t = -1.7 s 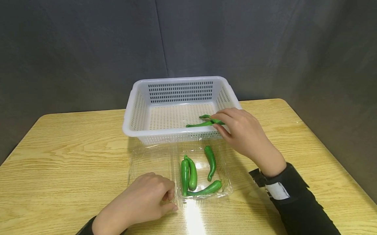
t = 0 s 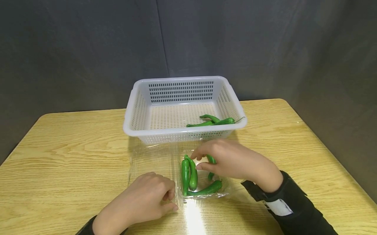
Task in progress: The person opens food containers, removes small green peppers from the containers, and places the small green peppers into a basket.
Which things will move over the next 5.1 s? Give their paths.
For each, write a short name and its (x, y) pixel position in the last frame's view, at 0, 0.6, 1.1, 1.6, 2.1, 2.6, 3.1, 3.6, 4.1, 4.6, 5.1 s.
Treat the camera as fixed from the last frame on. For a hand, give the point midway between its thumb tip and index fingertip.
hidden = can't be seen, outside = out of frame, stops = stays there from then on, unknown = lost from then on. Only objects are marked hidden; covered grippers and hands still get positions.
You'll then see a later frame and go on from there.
curved green pepper: (208, 190) (208, 190) (208, 190) (205, 192) (206, 192) (206, 191) (206, 191) (206, 190) (206, 188) (207, 184) (201, 173)
right hand: (196, 161) (199, 174) (208, 184) (210, 187) (211, 188) (212, 187) (213, 186) (212, 186) (214, 183) (216, 178) (209, 169)

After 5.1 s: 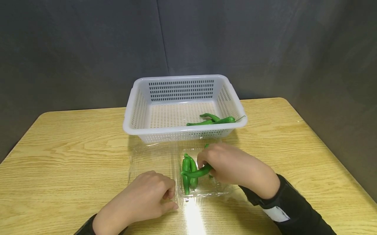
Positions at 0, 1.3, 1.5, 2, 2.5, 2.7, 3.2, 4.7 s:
curved green pepper: (201, 172) (189, 141) (191, 138) (194, 135) (198, 129) (199, 128) (203, 123) (215, 119)
right hand: (209, 168) (196, 139) (198, 135) (200, 132) (205, 128) (206, 127) (209, 122) (220, 118)

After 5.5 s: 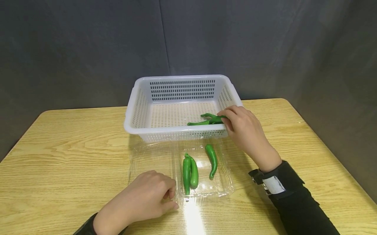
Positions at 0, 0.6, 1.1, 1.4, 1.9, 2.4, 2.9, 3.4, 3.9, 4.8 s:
right hand: (221, 118) (220, 118) (219, 117) (217, 117) (212, 121) (209, 128) (208, 138) (208, 144) (206, 151) (202, 157)

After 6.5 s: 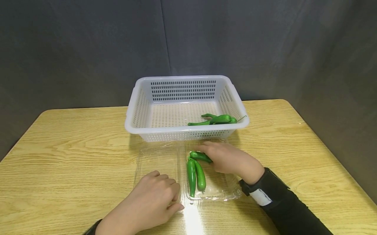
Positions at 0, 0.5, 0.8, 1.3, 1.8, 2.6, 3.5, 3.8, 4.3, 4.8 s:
dark green pepper: (206, 158) (206, 158) (203, 154) (201, 150) (195, 146) (211, 120) stops
left hand: (178, 200) (178, 200) (178, 200) (178, 200) (176, 198) (177, 199) (178, 201) (179, 201) (181, 194) (182, 180)
right hand: (203, 154) (204, 157) (199, 154) (197, 148) (193, 143) (212, 120) (225, 117) (232, 129) (237, 141) (230, 149)

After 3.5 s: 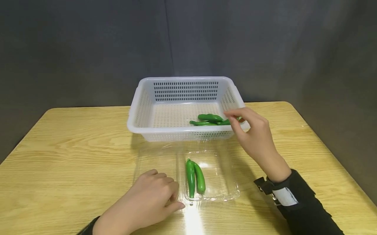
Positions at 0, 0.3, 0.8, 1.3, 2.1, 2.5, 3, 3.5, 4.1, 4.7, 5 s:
light green pepper: (200, 176) (200, 176) (200, 176) (200, 176) (200, 176) (205, 180) (204, 179) (206, 180) (230, 168) (226, 138) (215, 127)
tapered green pepper: (191, 178) (191, 178) (191, 178) (191, 178) (191, 178) (191, 178) (191, 178) (191, 178) (207, 180) (204, 172) (204, 172)
left hand: (178, 201) (179, 201) (181, 194) (183, 180) (204, 175) (204, 180) (202, 180) (205, 173) (224, 157) (219, 132) (213, 124)
right hand: (227, 118) (233, 130) (238, 143) (231, 150) (233, 151) stops

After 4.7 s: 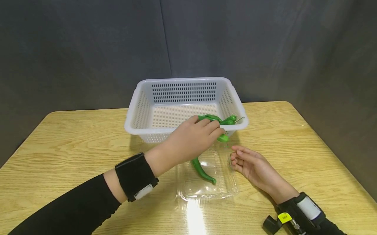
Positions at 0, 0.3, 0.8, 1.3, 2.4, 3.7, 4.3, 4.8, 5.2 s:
light green pepper: (221, 138) (211, 127) (210, 120) (209, 120) (202, 125) stops
tapered green pepper: (201, 172) (201, 172) (201, 172) (201, 172) (201, 172) (201, 172) (201, 172) (204, 178) (203, 180)
left hand: (216, 132) (210, 124) (208, 118) (207, 120) (209, 118) (207, 166) (207, 174) (201, 171) (201, 172)

